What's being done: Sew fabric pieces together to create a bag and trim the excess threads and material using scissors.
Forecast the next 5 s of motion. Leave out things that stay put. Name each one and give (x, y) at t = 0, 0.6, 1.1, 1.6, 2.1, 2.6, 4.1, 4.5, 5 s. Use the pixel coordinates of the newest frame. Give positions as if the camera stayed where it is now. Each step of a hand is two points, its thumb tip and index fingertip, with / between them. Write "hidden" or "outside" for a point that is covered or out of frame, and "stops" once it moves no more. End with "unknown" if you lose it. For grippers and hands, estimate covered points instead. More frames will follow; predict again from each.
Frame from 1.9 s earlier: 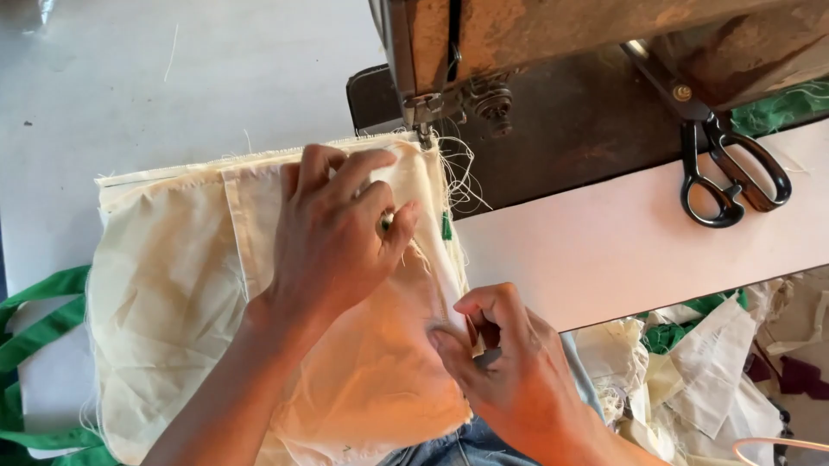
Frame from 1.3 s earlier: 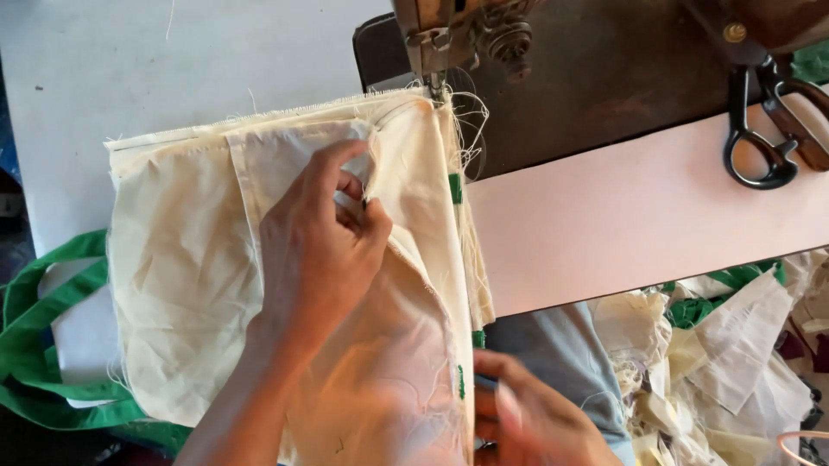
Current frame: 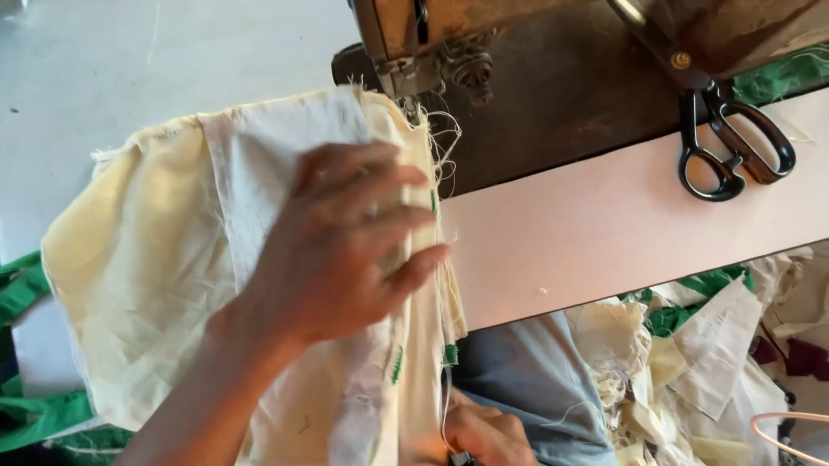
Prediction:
cream fabric bag with green handles: (259, 278) (257, 293) (248, 304) (254, 307) (258, 291) (273, 296) (311, 284) stops
left hand: (447, 250)/(425, 223) (377, 201)/(372, 160) (340, 299)/(319, 265) (411, 233)/(411, 176) (411, 226)/(404, 151) (436, 229)/(414, 154) (449, 236)/(418, 176) (446, 230)/(417, 178) (441, 231)/(414, 176)
right hand: (430, 447)/outside (433, 382)/(422, 387) (437, 393)/(453, 412) (442, 403)/(455, 411) (441, 407)/(478, 422) (483, 412)/(498, 437) (601, 343)/(598, 331) (654, 293)/(653, 318) (594, 387)/(555, 391)

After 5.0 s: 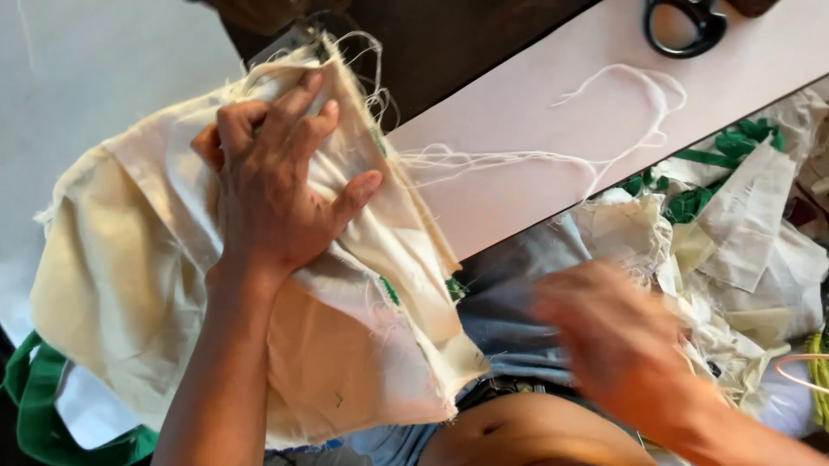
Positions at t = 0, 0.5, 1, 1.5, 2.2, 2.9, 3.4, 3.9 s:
cream fabric bag with green handles: (246, 259) (266, 263) (263, 275) (266, 259) (253, 259) (245, 270) (241, 269) (248, 268)
left hand: (378, 171)/(335, 115) (369, 177)/(339, 107) (30, 306)/outside (173, 370)/(158, 402) (157, 371)/(107, 348) (175, 364)/(112, 369) (172, 357)/(90, 345) unknown
right hand: (578, 301)/(534, 314) (470, 324)/(480, 340) (474, 313)/(474, 316) (477, 320)/(483, 325) (474, 331)/(492, 338) (472, 345)/(485, 337) (477, 344)/(486, 322) (481, 356)/(489, 327)

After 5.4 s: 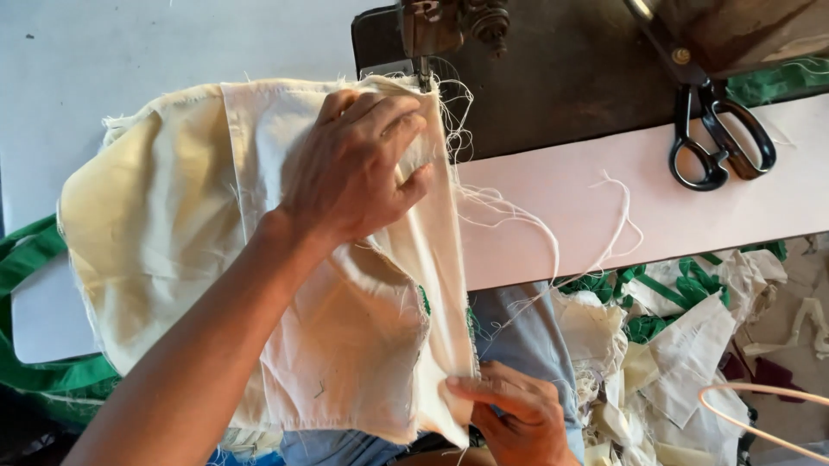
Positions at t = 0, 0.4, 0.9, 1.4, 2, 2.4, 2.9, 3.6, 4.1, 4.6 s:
cream fabric bag with green handles: (266, 259) (269, 248) (261, 232) (260, 206) (262, 201) (251, 157) (266, 162) (330, 191) (316, 190) (267, 202)
left hand: (430, 164)/(421, 119) (426, 167)/(427, 129) (430, 161)/(418, 106) (430, 129)/(419, 84) (420, 167)/(431, 143) (399, 135)/(418, 107) (406, 149)/(418, 117) (90, 248)/(22, 233) (71, 307)/(88, 314) (132, 243)/(104, 215)
right hand: (475, 386)/(450, 381) (441, 417)/(448, 373) (473, 367)/(448, 363) (481, 332)/(478, 303) (467, 330)/(446, 327) (456, 293)/(439, 290) (471, 287)/(457, 281) (527, 258)/(508, 278) (524, 257)/(505, 264) (460, 271)/(443, 271)

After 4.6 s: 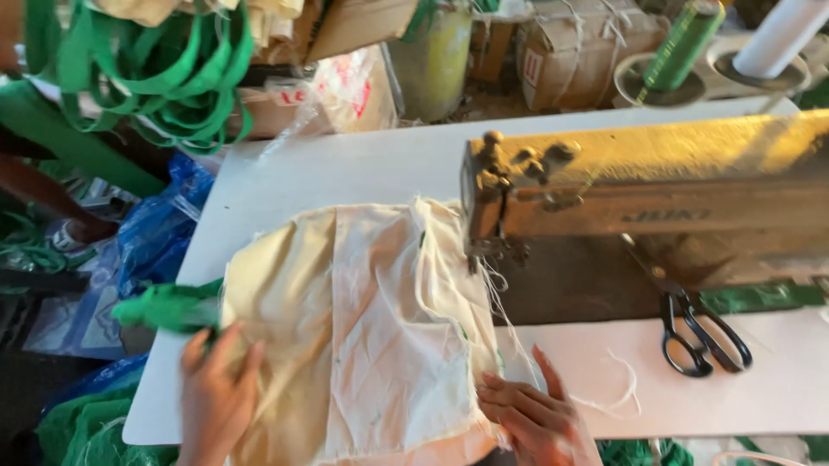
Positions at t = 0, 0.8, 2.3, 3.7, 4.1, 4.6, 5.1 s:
cream fabric bag with green handles: (356, 337) (364, 309) (366, 261) (362, 287) (360, 296) (371, 282) (372, 279)
left hand: (244, 352)/(233, 327) (457, 357)/(465, 334) (461, 317)/(470, 293) (449, 335)/(455, 324) (472, 375)/(468, 365) (481, 375)/(466, 372) (426, 370)/(437, 361)
right hand: (497, 413)/(483, 412) (492, 409)/(474, 398) (487, 350)/(473, 342) (506, 357)/(487, 351) (486, 364)/(474, 355) (486, 364)/(484, 356) (499, 362)/(491, 360)

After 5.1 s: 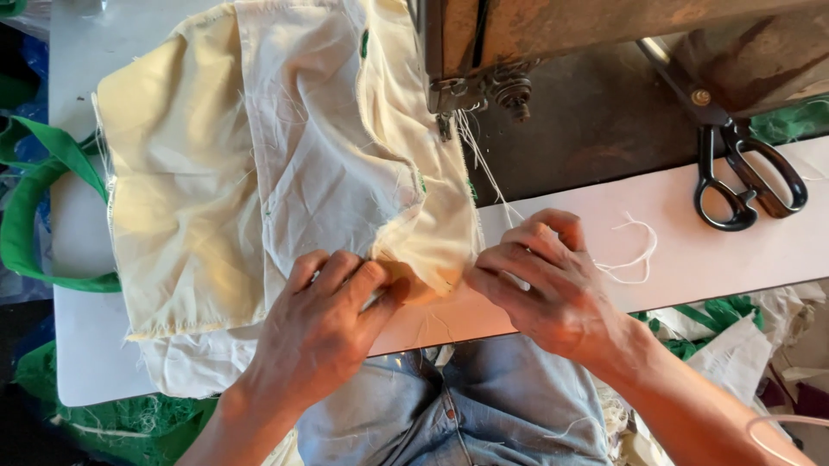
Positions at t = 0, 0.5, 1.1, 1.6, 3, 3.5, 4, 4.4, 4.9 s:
cream fabric bag with green handles: (278, 181) (286, 178) (279, 180) (273, 182) (267, 138) (274, 133) (278, 125) (270, 124) (267, 91)
left hand: (387, 289)/(400, 275) (422, 304)/(457, 306) (499, 286)/(476, 244) (447, 278)/(453, 205) (439, 241)/(441, 183) (440, 203)/(436, 213) (453, 213)/(449, 220) (460, 243)/(447, 184) (443, 194)/(442, 144)
right hand: (481, 266)/(471, 265) (469, 275)/(474, 264) (486, 288)/(474, 283) (479, 276)/(486, 288) (455, 195)/(456, 205) (462, 240)/(466, 223) (470, 285)/(475, 226) (466, 287)/(475, 218) (458, 249)/(453, 166)

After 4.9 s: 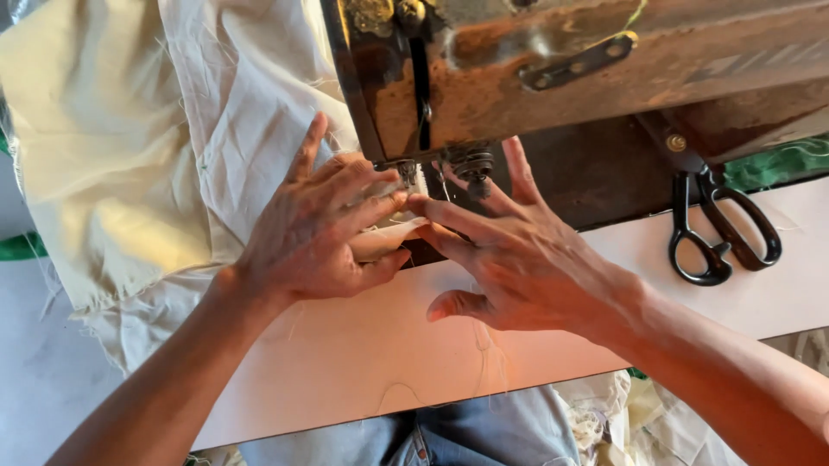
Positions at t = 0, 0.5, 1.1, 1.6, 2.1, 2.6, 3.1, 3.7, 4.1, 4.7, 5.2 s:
cream fabric bag with green handles: (201, 149) (206, 177) (206, 139) (217, 185) (211, 220) (198, 170) (207, 151) (187, 134) (190, 135) (201, 118) (184, 104)
left hand: (409, 252)/(409, 196) (404, 216)/(404, 229) (428, 230)/(418, 228) (410, 225)/(402, 222) (410, 216)/(367, 232) (401, 218)/(381, 234) (404, 209)/(401, 223) (400, 220)/(404, 224) (427, 244)/(403, 215) (397, 210)/(397, 206) (396, 194)/(399, 189)
right hand: (425, 322)/(420, 223) (455, 327)/(424, 232) (442, 337)/(431, 234) (433, 216)/(427, 220) (436, 209)/(439, 209) (438, 285)/(425, 222) (441, 303)/(421, 216) (442, 308)/(429, 232) (436, 300)/(430, 234) (437, 284)/(424, 202) (428, 274)/(424, 196)

